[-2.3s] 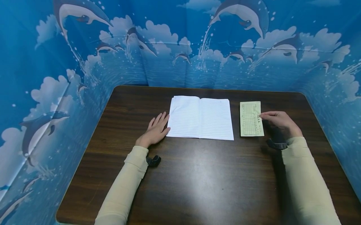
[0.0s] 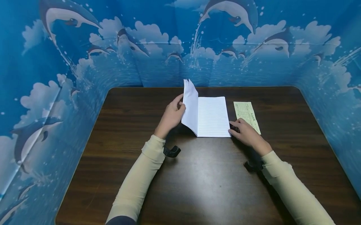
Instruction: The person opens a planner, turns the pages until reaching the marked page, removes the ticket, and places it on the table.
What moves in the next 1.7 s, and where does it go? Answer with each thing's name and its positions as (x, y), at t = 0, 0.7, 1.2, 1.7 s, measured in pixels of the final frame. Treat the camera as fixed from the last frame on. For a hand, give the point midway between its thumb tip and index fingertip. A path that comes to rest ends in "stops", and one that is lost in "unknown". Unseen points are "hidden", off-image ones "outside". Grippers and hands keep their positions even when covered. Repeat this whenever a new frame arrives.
white lined planner notebook: (203, 115) (212, 116) stops
left hand: (180, 98) (203, 99) (217, 107) (219, 115)
right hand: (226, 126) (225, 124) (225, 123) (232, 119)

